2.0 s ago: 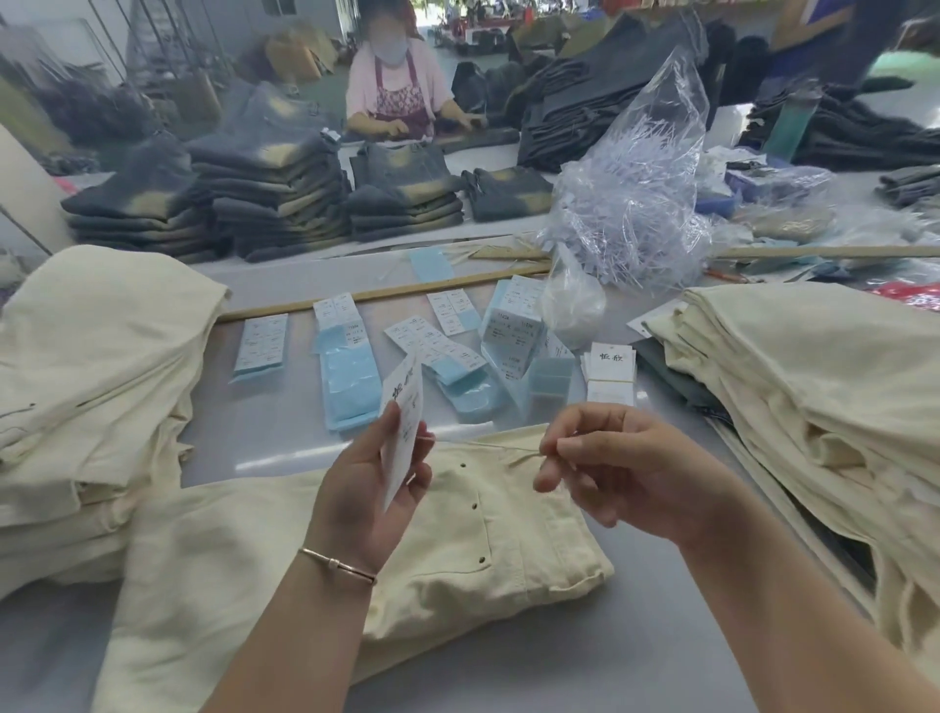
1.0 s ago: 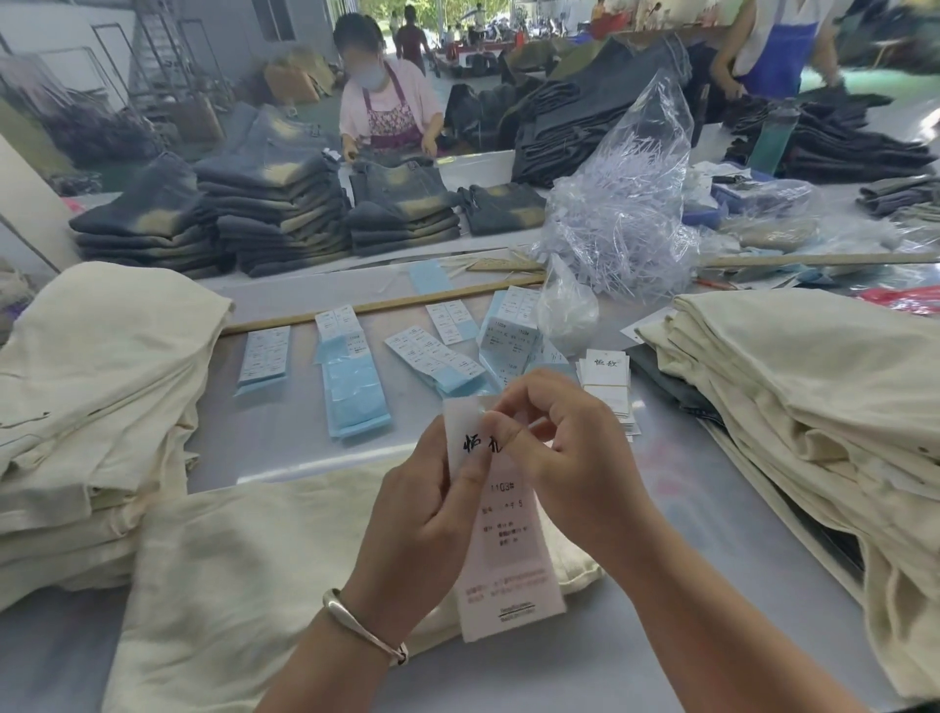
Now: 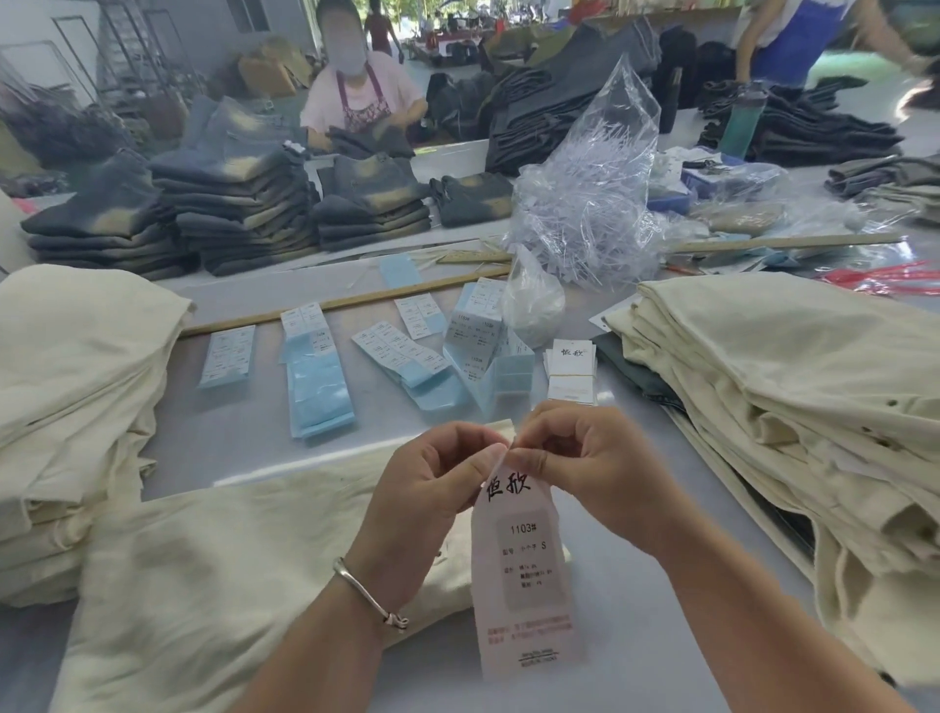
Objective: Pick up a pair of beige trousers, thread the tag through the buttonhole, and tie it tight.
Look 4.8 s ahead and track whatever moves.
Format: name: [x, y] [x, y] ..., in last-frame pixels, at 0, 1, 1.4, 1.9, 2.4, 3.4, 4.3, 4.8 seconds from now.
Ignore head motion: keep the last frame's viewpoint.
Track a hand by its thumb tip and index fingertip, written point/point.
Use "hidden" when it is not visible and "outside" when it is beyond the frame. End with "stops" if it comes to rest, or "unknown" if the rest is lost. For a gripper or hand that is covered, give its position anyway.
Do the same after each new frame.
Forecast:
white printed hang tag: [524, 562] [564, 591] [556, 591] [601, 604] [598, 523] [598, 523] [569, 510] [508, 416]
thin white tag string: [501, 454] [464, 515] [495, 505] [487, 452] [480, 435] [476, 444] [503, 458] [490, 437]
left hand: [508, 449]/[510, 447] [431, 476]/[441, 477] [484, 456]/[484, 454] [477, 461]/[478, 449] [472, 437]/[471, 440] [468, 436]/[473, 438] [476, 443]/[480, 435] [482, 439]/[487, 437]
right hand: [501, 455]/[511, 460] [570, 506]/[582, 507] [486, 471]/[484, 453] [496, 449]/[497, 452] [488, 433]/[483, 441] [477, 449]/[467, 445] [540, 484]/[542, 493] [519, 429]/[519, 426]

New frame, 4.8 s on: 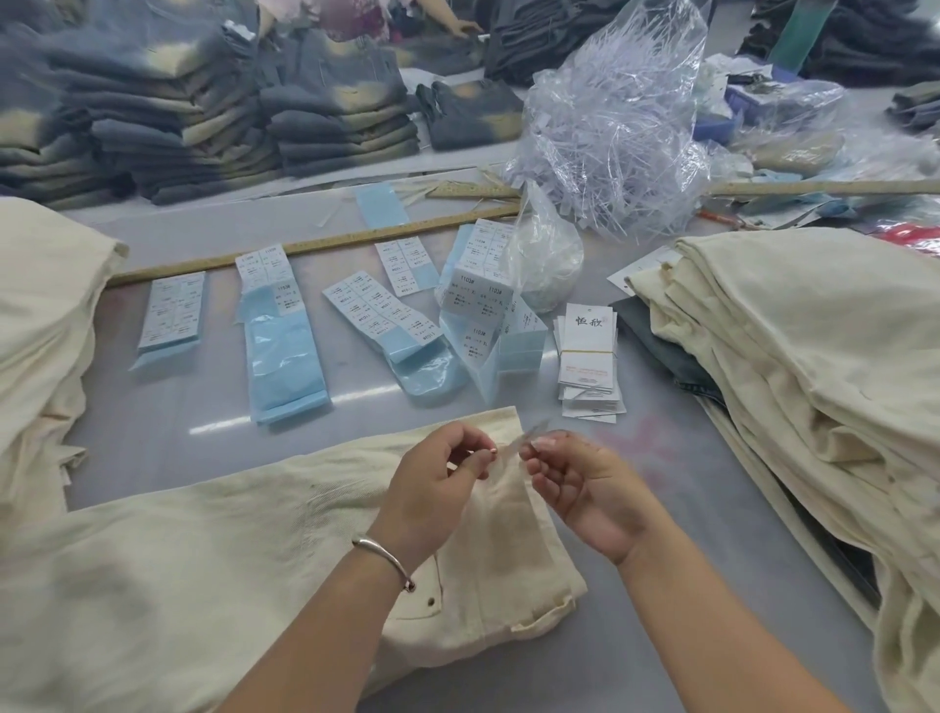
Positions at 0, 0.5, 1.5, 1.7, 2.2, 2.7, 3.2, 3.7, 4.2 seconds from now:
white printed hang tag: [523, 441] [507, 441] [509, 446] [509, 446] [527, 476] [529, 480] [533, 486] [513, 451] [530, 482]
thin white tag string: [495, 453] [501, 462] [511, 466] [513, 466] [513, 463] [507, 461] [511, 459] [510, 455] [503, 460]
left hand: [485, 453]/[492, 455] [493, 465]/[501, 460] [502, 468]/[507, 469] [502, 466]/[507, 471] [501, 470]/[508, 477] [494, 456]/[500, 462] [504, 458]/[509, 464] [499, 454]/[505, 455] [496, 459]/[497, 464]
right hand: [533, 448]/[534, 445] [514, 452]/[508, 450] [517, 470]/[506, 455] [521, 471]/[509, 456] [522, 471]/[514, 452] [513, 472]/[525, 435] [516, 471]/[525, 434] [514, 462]/[520, 431] [503, 470]/[517, 436]

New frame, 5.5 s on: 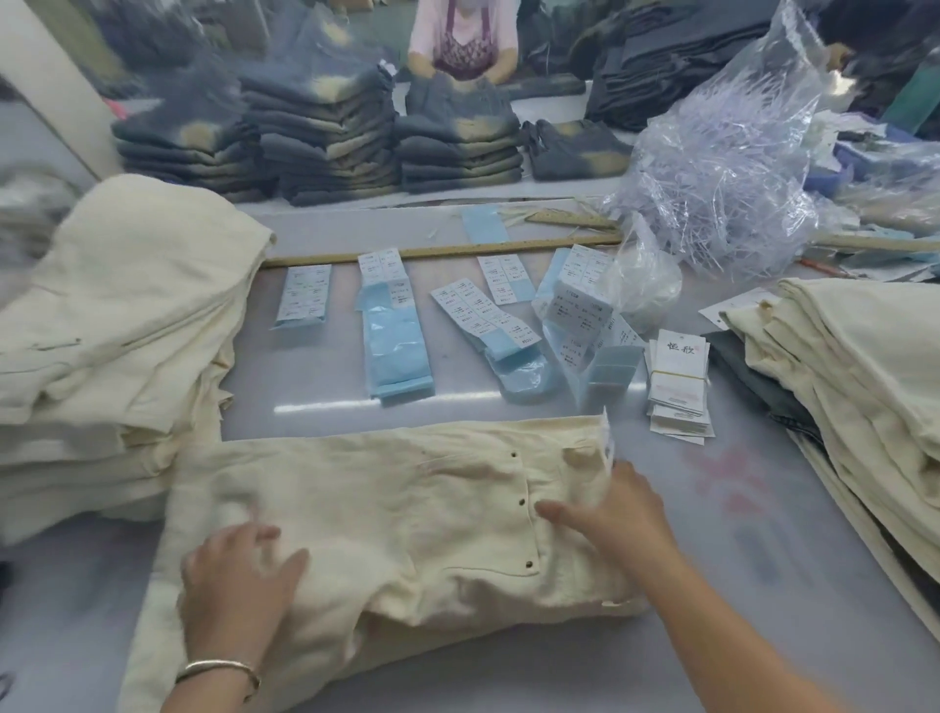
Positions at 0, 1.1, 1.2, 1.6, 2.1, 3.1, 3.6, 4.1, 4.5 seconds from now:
beige trousers: [382, 537] outside outside outside outside hidden hidden hidden hidden
beige trousers: [125, 294] [125, 294] [125, 294] [125, 294] [125, 294] [125, 294] [93, 298] [173, 345] [215, 362]
left hand: [301, 558]/[274, 542] [892, 373]/[894, 343] outside outside outside [171, 423]/[178, 414] [43, 327]/[28, 350] [233, 410]/[197, 432] outside
right hand: [535, 503]/[604, 471] outside outside outside outside [396, 512]/[436, 505] unknown

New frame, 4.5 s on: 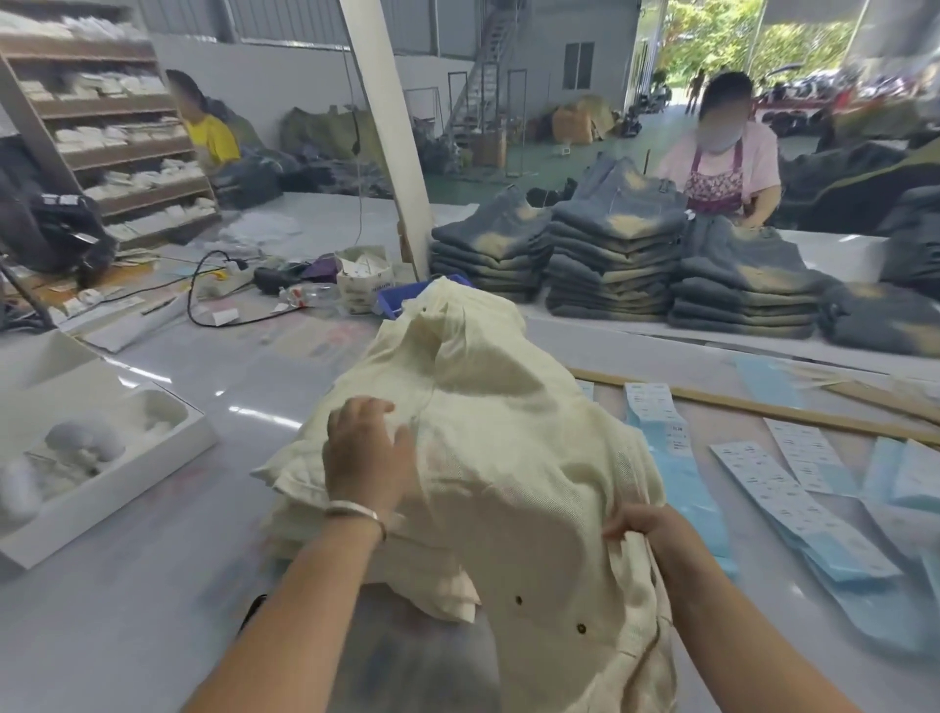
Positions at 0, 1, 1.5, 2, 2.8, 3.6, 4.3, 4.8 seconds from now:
beige trousers: [536, 478] hidden hidden outside outside outside outside outside

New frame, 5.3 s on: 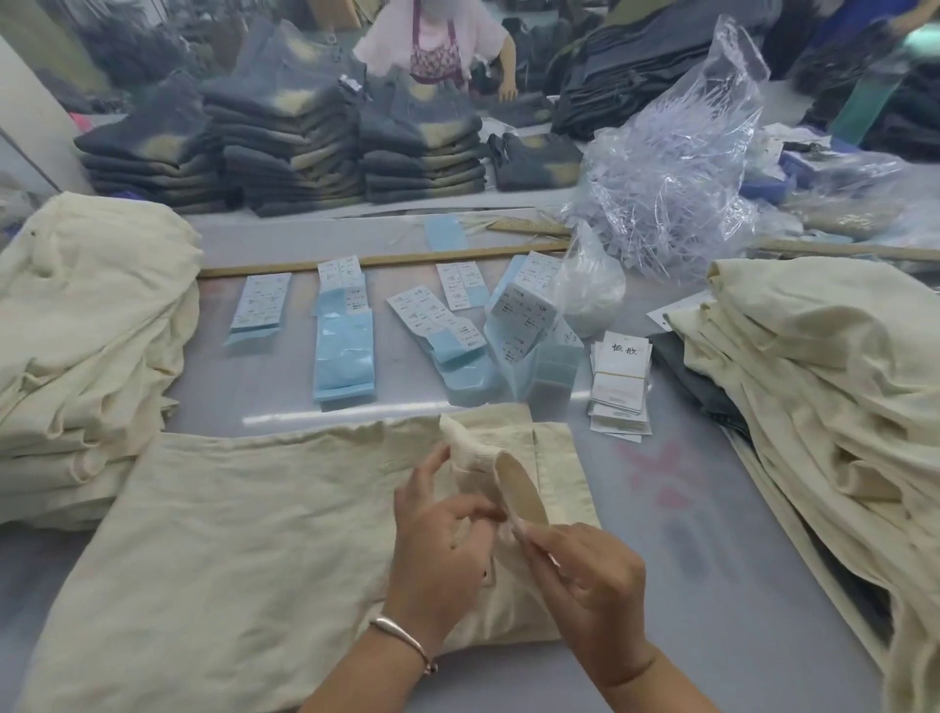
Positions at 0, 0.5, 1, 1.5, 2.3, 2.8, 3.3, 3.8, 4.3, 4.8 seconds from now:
beige trousers: [316, 551] [313, 555] [315, 546] [313, 541] [306, 541] [304, 546] [300, 547] [297, 551] [318, 558] [332, 531]
left hand: [488, 519]/[510, 523] [498, 516]/[506, 524] [500, 534]/[502, 542] [490, 524]/[505, 531] [479, 494]/[490, 508] [464, 479]/[476, 495] [453, 477]/[482, 489] [452, 487]/[482, 504] [512, 611]/[497, 517] [466, 541]/[478, 510]
right hand: [531, 524]/[523, 526] [519, 522]/[520, 534] [515, 567]/[512, 572] [508, 549]/[515, 550] [505, 524]/[501, 526] [492, 515]/[485, 516] [487, 516]/[485, 521] [498, 532]/[495, 534] [504, 520]/[521, 475] [569, 453]/[560, 451]

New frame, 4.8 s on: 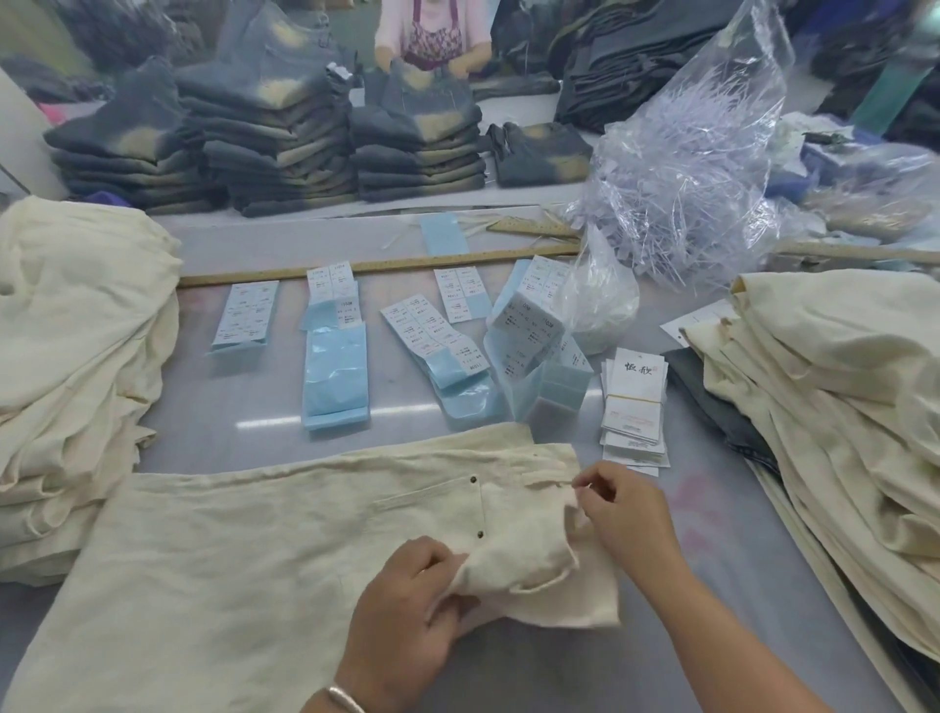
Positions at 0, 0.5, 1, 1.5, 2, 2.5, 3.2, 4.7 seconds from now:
beige trousers: [323, 581] [391, 529] [394, 513] stops
blue sticker sheet: [442, 354] [442, 354] [435, 343] [429, 351] [430, 350] [431, 356] [458, 342] [458, 342]
small white sticker label: hidden hidden hidden [451, 378] [447, 379] [439, 360] [473, 395] [598, 432]
white printed hang tag: [636, 394] [636, 394] [636, 394] [636, 394] [636, 394] [636, 394] [634, 392] [677, 326]
left hand: [471, 606]/[484, 570] [447, 381]/[449, 375] [434, 370]/[441, 361] [433, 367]/[428, 357] [432, 374]/[428, 370] [414, 356]/[412, 359] [450, 387]/[453, 386] [585, 413]/[580, 414]
right hand: [583, 496]/[574, 496] [559, 448]/[552, 437] [476, 391]/[466, 382] [448, 362]/[444, 358] [445, 348]/[444, 360] [449, 351]/[446, 368] [625, 438]/[635, 410] [702, 279]/[712, 268]

